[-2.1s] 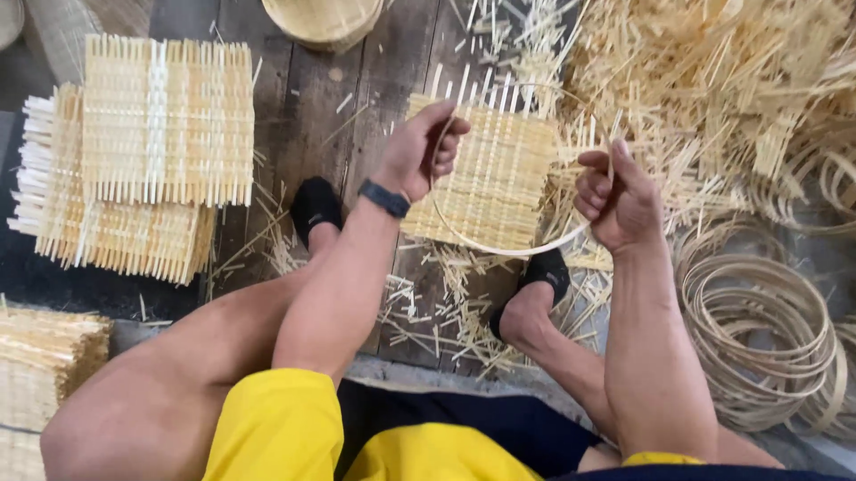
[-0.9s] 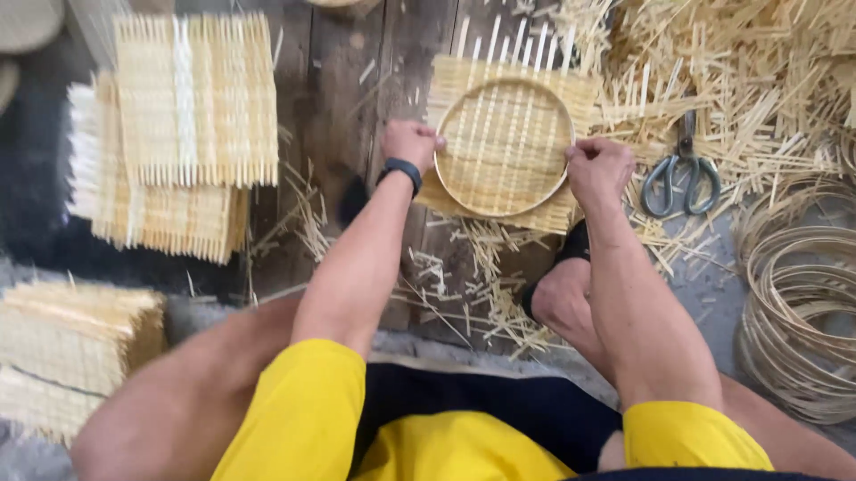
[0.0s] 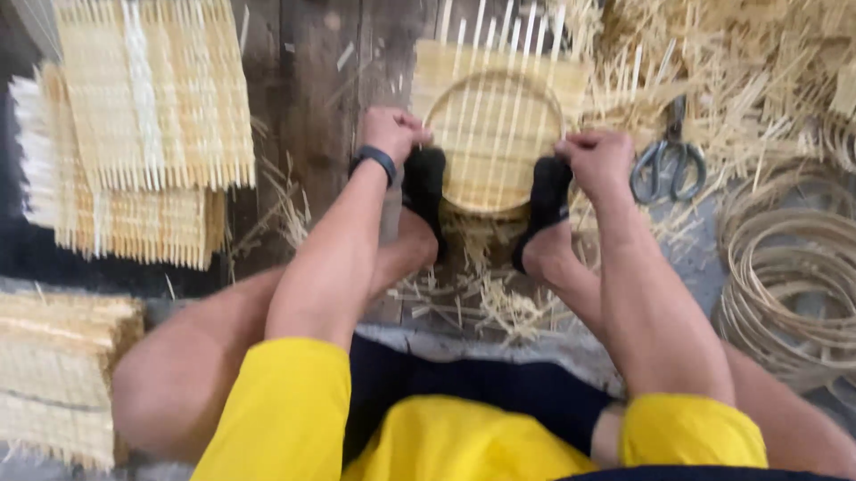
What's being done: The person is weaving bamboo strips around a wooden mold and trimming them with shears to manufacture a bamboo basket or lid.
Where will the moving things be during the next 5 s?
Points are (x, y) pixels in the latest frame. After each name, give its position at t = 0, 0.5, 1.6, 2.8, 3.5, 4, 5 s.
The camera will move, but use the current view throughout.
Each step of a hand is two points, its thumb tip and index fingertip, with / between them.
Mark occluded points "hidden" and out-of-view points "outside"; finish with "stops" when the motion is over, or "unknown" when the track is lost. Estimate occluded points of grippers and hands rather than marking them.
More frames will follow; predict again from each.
bamboo rim hoop: (492, 142) (509, 136) (488, 155) (489, 138) (482, 134) (503, 149) (506, 164)
woven bamboo mat: (496, 127) (520, 120) (488, 153) (494, 135) (485, 129) (503, 147) (508, 158)
round wooden mold with handle: hidden hidden hidden (498, 136) (488, 126) (508, 147) (514, 165)
metal shears: (671, 154) (671, 154) (671, 154) (650, 252) (576, 160) (577, 169) (567, 158)
left hand: (428, 127)/(418, 123) (507, 76)/(511, 66) (488, 75)/(481, 92) (513, 171)/(497, 95) (531, 140)/(465, 94) (535, 171)/(515, 110) (516, 199)/(517, 121)
right hand: (557, 144)/(567, 138) (473, 186)/(469, 148) (520, 81)/(521, 94) (628, 262)/(645, 286) (549, 178)/(553, 200) (596, 185)/(606, 190) (571, 174)/(604, 162)

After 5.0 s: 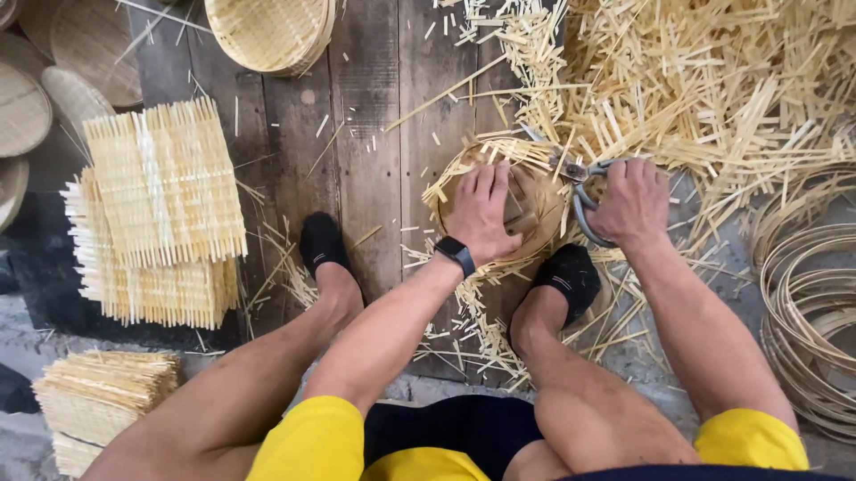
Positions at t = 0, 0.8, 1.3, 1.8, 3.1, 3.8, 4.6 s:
bamboo rim hoop: (500, 203) (499, 195) (486, 196) (483, 195) (482, 203) (481, 194) (483, 196)
woven bamboo mat: (498, 200) (497, 193) (486, 196) (483, 192) (482, 203) (481, 194) (483, 196)
round wooden mold with handle: (508, 203) (505, 196) (493, 199) (485, 195) (485, 207) (484, 197) (481, 197)
metal shears: (578, 180) (583, 176) (587, 180) (579, 178) (565, 181) (657, 237) (668, 190)
left hand: (517, 235)/(504, 161) (509, 230)/(489, 148) (477, 233)/(514, 163) (504, 234)/(516, 178) (477, 249)/(517, 187) (480, 236)/(509, 167) (475, 141)/(464, 121)
right hand: (582, 197)/(619, 180) (584, 190)/(620, 160) (609, 190)/(634, 181) (583, 197)/(622, 179) (572, 196)/(605, 159) (656, 245)/(670, 243) (643, 212)/(668, 212)

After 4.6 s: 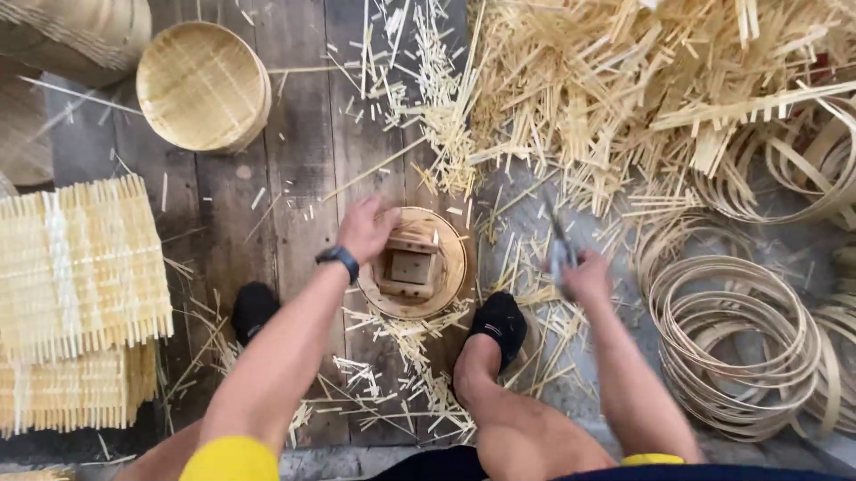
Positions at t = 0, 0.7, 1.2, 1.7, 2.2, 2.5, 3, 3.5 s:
bamboo rim hoop: (412, 263) (414, 278) (411, 281) (412, 271) (396, 271) (400, 264) (387, 251) (367, 195)
woven bamboo mat: (412, 263) (414, 278) (411, 281) (412, 271) (393, 269) (391, 263) (387, 251) (367, 195)
round wooden mold with handle: (411, 265) (412, 283) (412, 279) (415, 273) (416, 277) (428, 275) (503, 261) (496, 268)
metal shears: (560, 247) (529, 260) stops
left hand: (401, 216)/(390, 200) (425, 226)/(416, 226) (365, 275)/(367, 275) (387, 306)/(391, 303) (366, 270)/(374, 252) (354, 246)/(372, 252) (442, 289)/(435, 263) (363, 253)/(368, 240)
right hand: (546, 267)/(565, 265) (463, 262)/(469, 262) (461, 285)/(460, 284) (458, 296)/(458, 299) (403, 299)/(451, 244) (422, 289)/(460, 250) (530, 275)/(522, 245) (522, 277)/(514, 249)

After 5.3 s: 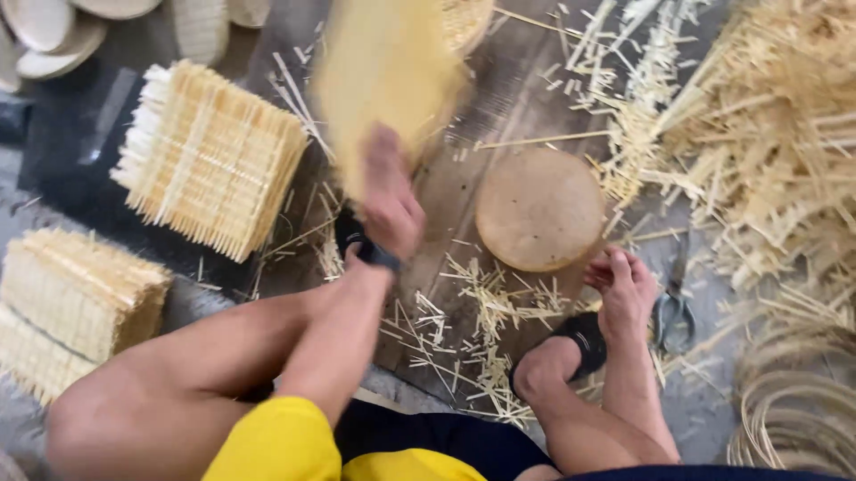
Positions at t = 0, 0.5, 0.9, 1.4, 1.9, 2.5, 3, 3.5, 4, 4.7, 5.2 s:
woven bamboo mat with white center stripe: (385, 80) (558, 205) (563, 196) (221, 137) (262, 199) stops
bamboo rim hoop: hidden hidden hidden hidden hidden hidden hidden hidden (731, 354) (651, 411) (635, 329)
bundle of coiled bamboo strips: (802, 421) (802, 421) (802, 421) (802, 421) (802, 421) outside outside outside (824, 427) stops
left hand: (384, 154)/(381, 123) (507, 271)/(521, 250) (493, 217)/(509, 215) (256, 171)/(237, 162) (479, 203)/(473, 192) (449, 185)/(425, 158) (474, 193)/(458, 164) (572, 265)/(571, 235) (618, 265)/(631, 264) (634, 232)/(646, 292) (602, 220)/(602, 246)
right hand: (618, 255)/(608, 252) (616, 265)/(602, 255) (613, 263)/(600, 263) (606, 258)/(614, 248) (589, 252)/(596, 252) (748, 475)/(757, 474) (802, 453)/(808, 446) (802, 453)/(803, 452) (843, 426)/(806, 410) (652, 316)/(661, 303) (716, 281)/(706, 267)

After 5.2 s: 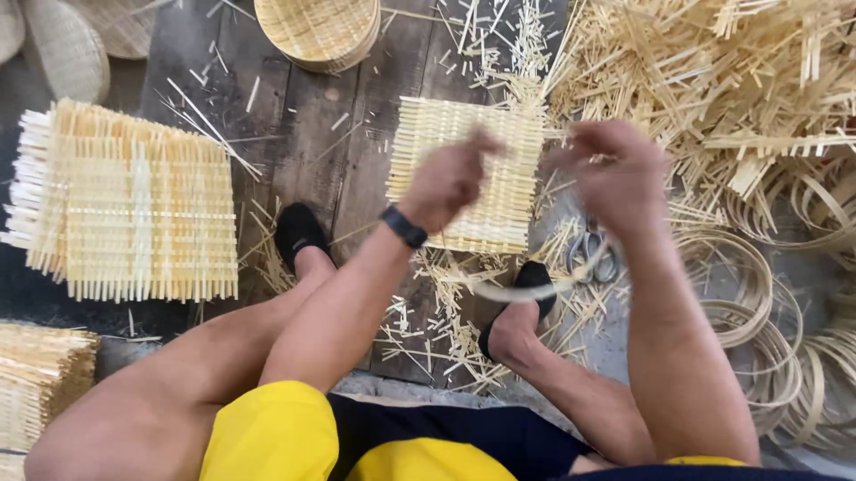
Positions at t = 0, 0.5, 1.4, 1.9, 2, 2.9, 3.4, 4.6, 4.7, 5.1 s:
round wooden mold with handle: hidden hidden hidden hidden hidden hidden hidden (453, 184) (458, 166) (464, 186)
metal shears: (593, 250) (593, 250) (593, 250) (593, 250) (593, 250) (593, 250) (593, 250) (593, 250) (584, 226) (584, 239)
woven bamboo mat: (468, 176) (468, 176) (468, 176) (468, 176) (468, 176) (477, 151) (480, 151) (463, 186) (468, 163) (475, 169)
bamboo rim hoop: (524, 220) (504, 196) (463, 177) (465, 177) (466, 176) (474, 181) (472, 179) (453, 189) (459, 169) (460, 184)
left hand: (467, 134)/(482, 163) (443, 109)/(447, 137) (406, 170)/(400, 162) (411, 172)/(405, 169) (411, 173)/(404, 170) (468, 130)/(463, 123) (464, 118)/(468, 119) (452, 214)/(473, 201) (456, 229)/(472, 209) (462, 231)/(497, 167)
right hand: (565, 152)/(558, 146) (589, 141)/(554, 165) (524, 176)/(527, 164) (521, 174)/(527, 170) (521, 176)/(527, 170) (440, 229)/(449, 173) (467, 180)/(470, 162) (583, 264)/(588, 259) (567, 266)/(582, 258) (569, 276)/(579, 272)

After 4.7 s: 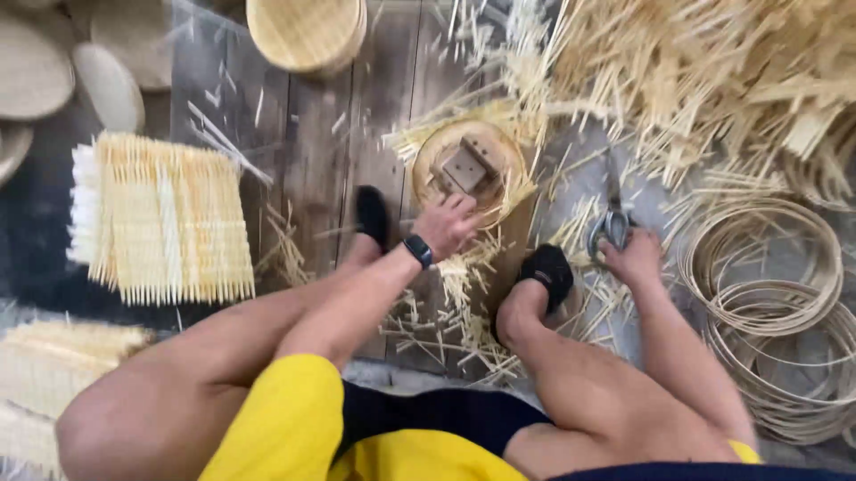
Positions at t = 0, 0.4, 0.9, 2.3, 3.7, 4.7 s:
round wooden mold with handle: (465, 168) (470, 189) (484, 194) (478, 197) stops
metal shears: (613, 216) (616, 226) (557, 201) (562, 183) (555, 175) (573, 192)
woven bamboo mat: (465, 168) (462, 185) (476, 192) (472, 191) (481, 203) (479, 204)
bamboo rim hoop: (467, 171) (465, 188) (481, 196) (477, 200) stops
left hand: (470, 232)/(483, 211) (473, 235)/(501, 167) (527, 211)/(484, 154) (515, 223)/(477, 162) (495, 242)/(480, 172) (475, 242)/(484, 171)
right hand: (602, 258)/(621, 248) (605, 270)/(618, 264) (555, 245)/(587, 233) (571, 215)/(589, 206) (562, 209)/(581, 189) (581, 210)/(593, 209)

